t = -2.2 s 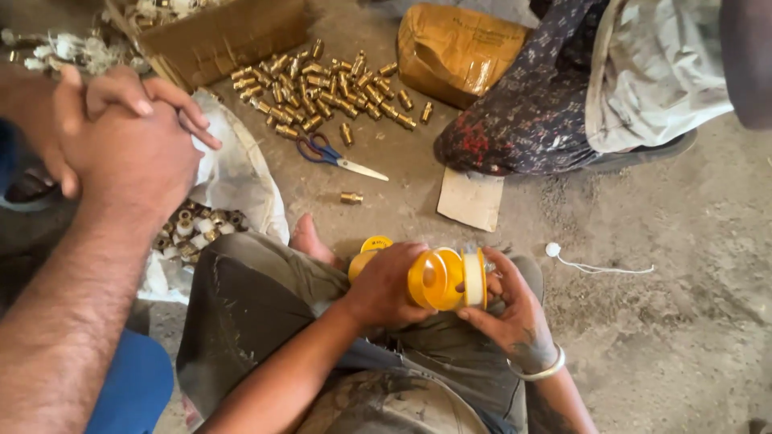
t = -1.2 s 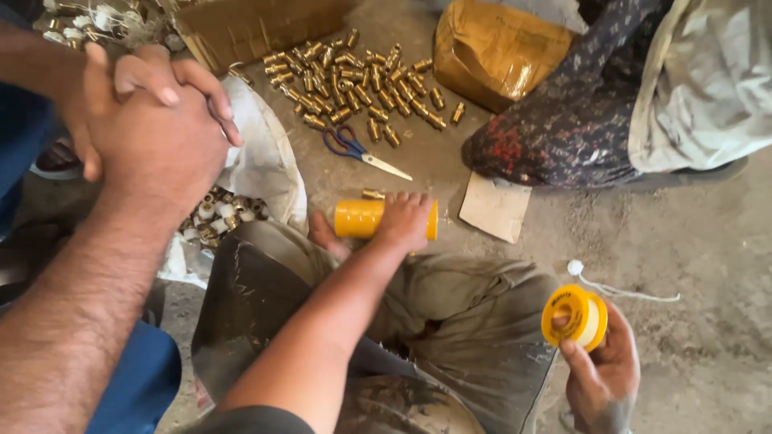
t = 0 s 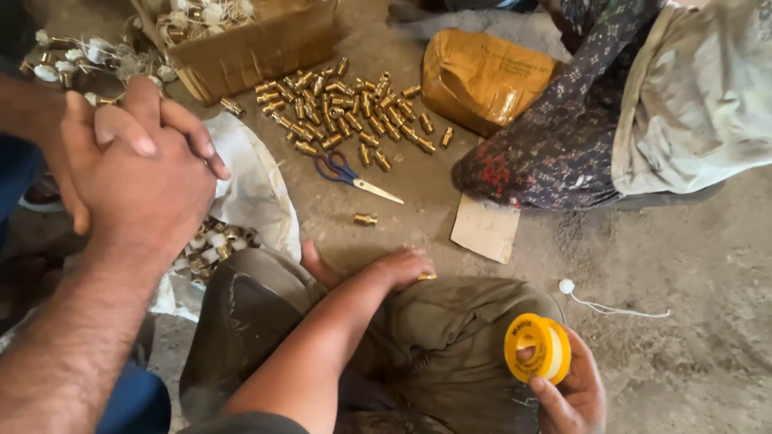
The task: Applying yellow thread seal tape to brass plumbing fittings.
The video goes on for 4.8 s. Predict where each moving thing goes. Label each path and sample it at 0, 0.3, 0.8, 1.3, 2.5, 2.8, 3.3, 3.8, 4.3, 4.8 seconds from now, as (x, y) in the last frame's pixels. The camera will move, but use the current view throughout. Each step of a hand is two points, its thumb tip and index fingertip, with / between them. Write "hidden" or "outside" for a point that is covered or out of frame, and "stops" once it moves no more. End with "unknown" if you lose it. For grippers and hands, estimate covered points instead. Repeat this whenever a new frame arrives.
yellow spool of thread seal tape: (537, 350) (488, 299) (423, 260) (427, 244) (424, 246) (419, 249) (438, 239) (437, 240) (428, 231) (399, 194)
stack of yellow tape rolls: (425, 275) (418, 266) hidden hidden (426, 293) stops
left hand: (425, 274)/(432, 272) (421, 263)/(428, 250) (408, 291)/(420, 219) (420, 271)/(424, 229) (422, 284)/(413, 207) (420, 261)/(413, 222) (424, 303)/(431, 199) (416, 285)/(448, 198) (420, 271)/(429, 182) (397, 242)/(390, 137)
right hand: (535, 378)/(555, 328) (479, 326)/(507, 281) (442, 258)/(428, 227) (430, 286)/(441, 227) (472, 256)/(460, 260) (426, 307)/(455, 222) (437, 286)/(460, 200) (448, 281)/(442, 195) (426, 276)/(437, 194) (403, 286)/(410, 230)

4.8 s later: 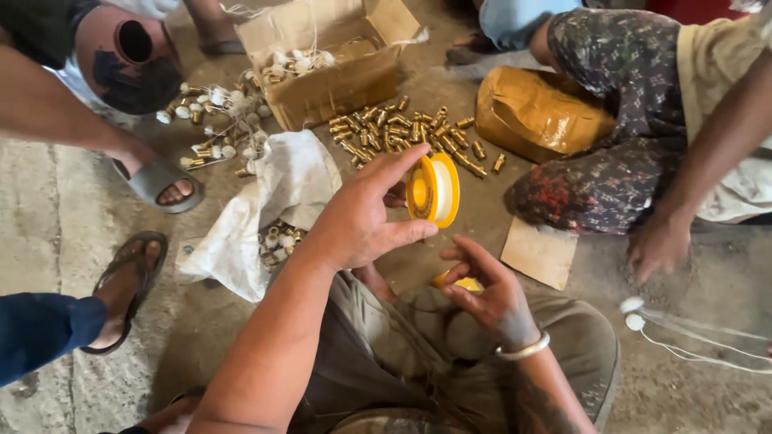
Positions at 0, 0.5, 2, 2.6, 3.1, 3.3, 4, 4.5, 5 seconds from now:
yellow spool of thread seal tape: (433, 190) (433, 199) (443, 217) (456, 236) (452, 211) (451, 216) (452, 238) (453, 244) (457, 242)
left hand: (432, 233)/(425, 144) (432, 242)/(428, 155) (441, 250)/(432, 177) (443, 272)/(461, 190) (442, 249)/(444, 164) (445, 244)/(439, 172) (440, 288)/(460, 190) (450, 278)/(461, 202) (454, 275)/(466, 200)
right hand: (449, 291)/(457, 239) (438, 278)/(457, 208) (456, 284)/(473, 240) (455, 283)/(472, 212) (453, 283)/(466, 224) (451, 284)/(480, 213) (455, 276)/(467, 201) (469, 274)/(459, 210) (473, 273)/(466, 210)

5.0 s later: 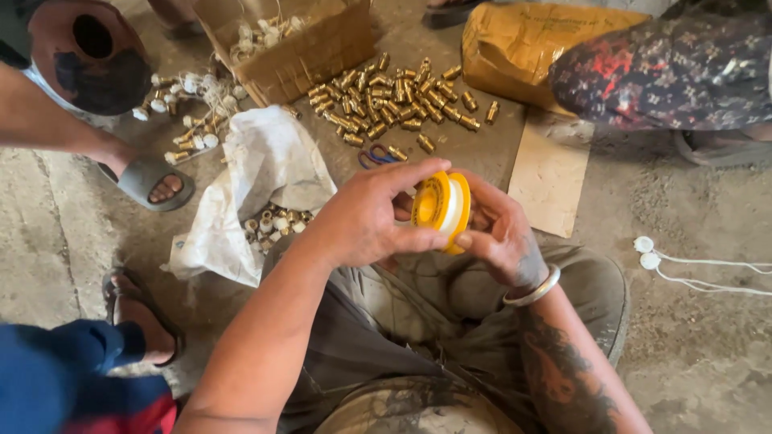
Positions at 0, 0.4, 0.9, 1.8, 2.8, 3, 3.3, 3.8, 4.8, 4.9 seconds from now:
yellow spool of thread seal tape: (443, 210) (449, 182) (474, 181) (471, 178) (482, 186) (477, 182) (470, 169) (470, 166) (466, 195) (467, 193)
left hand: (439, 244)/(445, 164) (455, 173)/(442, 151) (456, 202)/(455, 144) (470, 187)/(475, 145) (457, 227)/(481, 138) (463, 224)/(476, 133) (464, 212)/(470, 123) (461, 210)/(461, 117) (469, 235)/(470, 148) (474, 233)/(470, 146)
right hand: (462, 240)/(452, 175) (484, 189)/(456, 167) (477, 220)/(480, 143) (498, 189)/(475, 159) (498, 219)/(489, 143) (492, 215)/(494, 137) (469, 228)/(495, 168) (462, 242)/(478, 187) (473, 265)/(480, 210) (476, 266)/(479, 215)

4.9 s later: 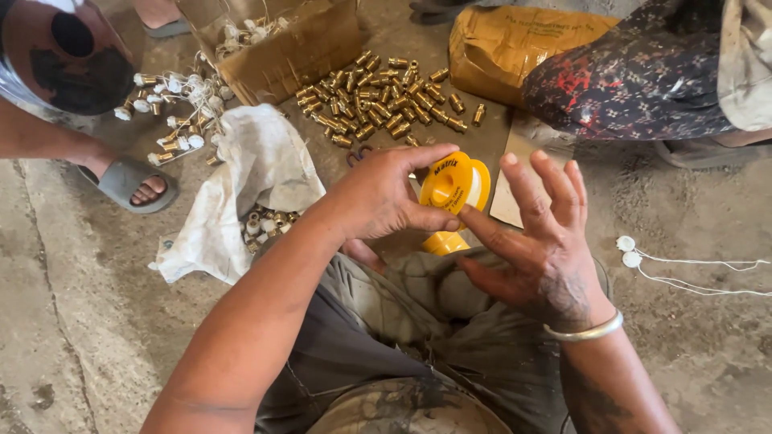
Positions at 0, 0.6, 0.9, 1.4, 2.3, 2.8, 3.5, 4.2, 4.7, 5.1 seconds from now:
left hand: (462, 228)/(458, 144) (440, 222)/(445, 133) (445, 223)/(442, 134) (449, 231)/(445, 142) (451, 230)/(447, 142) (453, 228)/(444, 146) (465, 232)/(455, 149) (463, 226)/(450, 145) (464, 224)/(448, 143) (461, 220)/(441, 148)
right hand: (465, 262)/(467, 212) (486, 300)/(503, 232) (474, 307)/(495, 230) (450, 273)/(472, 198) (464, 269)/(469, 211) (471, 259)/(471, 206) (475, 216)/(478, 205) (516, 212)/(525, 188) (481, 210)/(479, 199) (493, 211)/(495, 208)

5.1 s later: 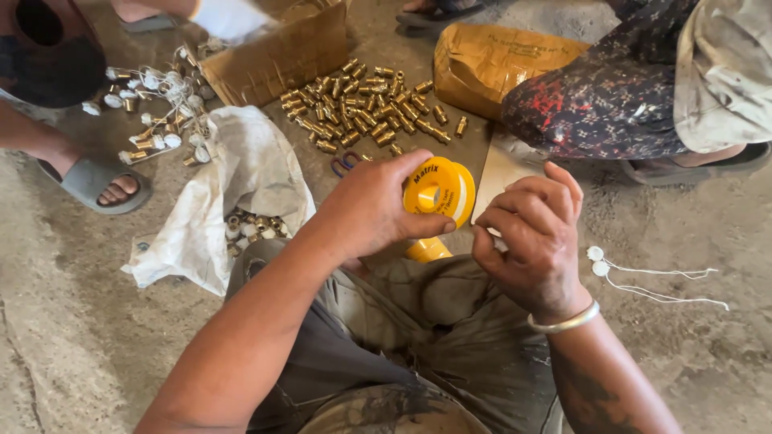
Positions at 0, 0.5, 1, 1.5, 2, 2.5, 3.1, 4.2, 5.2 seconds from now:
yellow spool of thread seal tape: (438, 195) (443, 198) (441, 194) (442, 194) (445, 191) (445, 184) (446, 192) (441, 205) (438, 234)
left hand: (448, 230)/(430, 158) (458, 237)/(434, 163) (457, 232)/(432, 159) (456, 230)/(435, 169) (459, 227)/(425, 158) (461, 225)/(429, 142) (459, 233)/(425, 156) (450, 241)/(417, 177) (445, 276)/(426, 194)
right hand: (480, 223)/(482, 220) (467, 223)/(467, 212) (478, 223)/(482, 218) (465, 220)/(468, 213) (469, 229)/(476, 229) (480, 233)/(486, 221) (459, 239)/(467, 199) (465, 253)/(460, 214) (454, 250)/(453, 238)

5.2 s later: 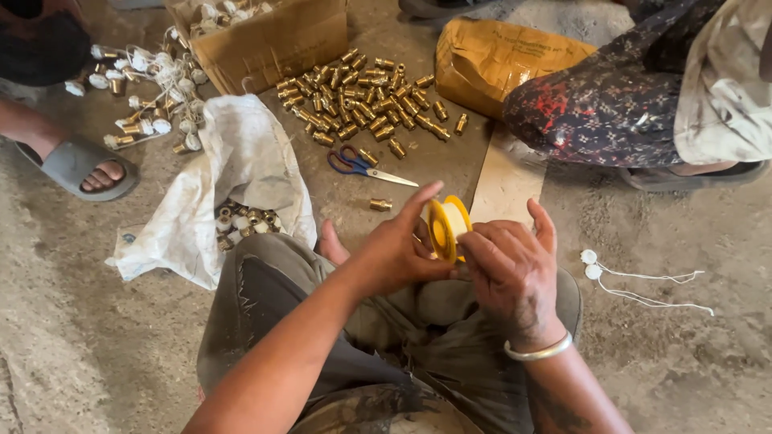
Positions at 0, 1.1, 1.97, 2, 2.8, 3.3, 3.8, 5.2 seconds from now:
yellow spool of thread seal tape: (449, 230) (488, 226) (463, 197) (463, 198) (460, 208) (447, 215) (441, 251) (465, 266)
brass plumbing fitting: (380, 204) (380, 204) (386, 201) (385, 199) (428, 224) (408, 245) (403, 226) hidden
left hand: (453, 274)/(435, 187) (357, 235)/(358, 220) (387, 216)/(375, 211) (389, 212)/(376, 206) (443, 250)/(439, 191) (429, 264)/(435, 231) (426, 238)/(429, 217) (443, 275)/(454, 255)
right hand: (465, 248)/(466, 236) (484, 233)/(492, 205) (454, 215)/(476, 183) (454, 214)/(476, 182) (461, 240)/(477, 194) (447, 250)/(463, 198) (433, 269)/(454, 216) (491, 264)/(477, 229)

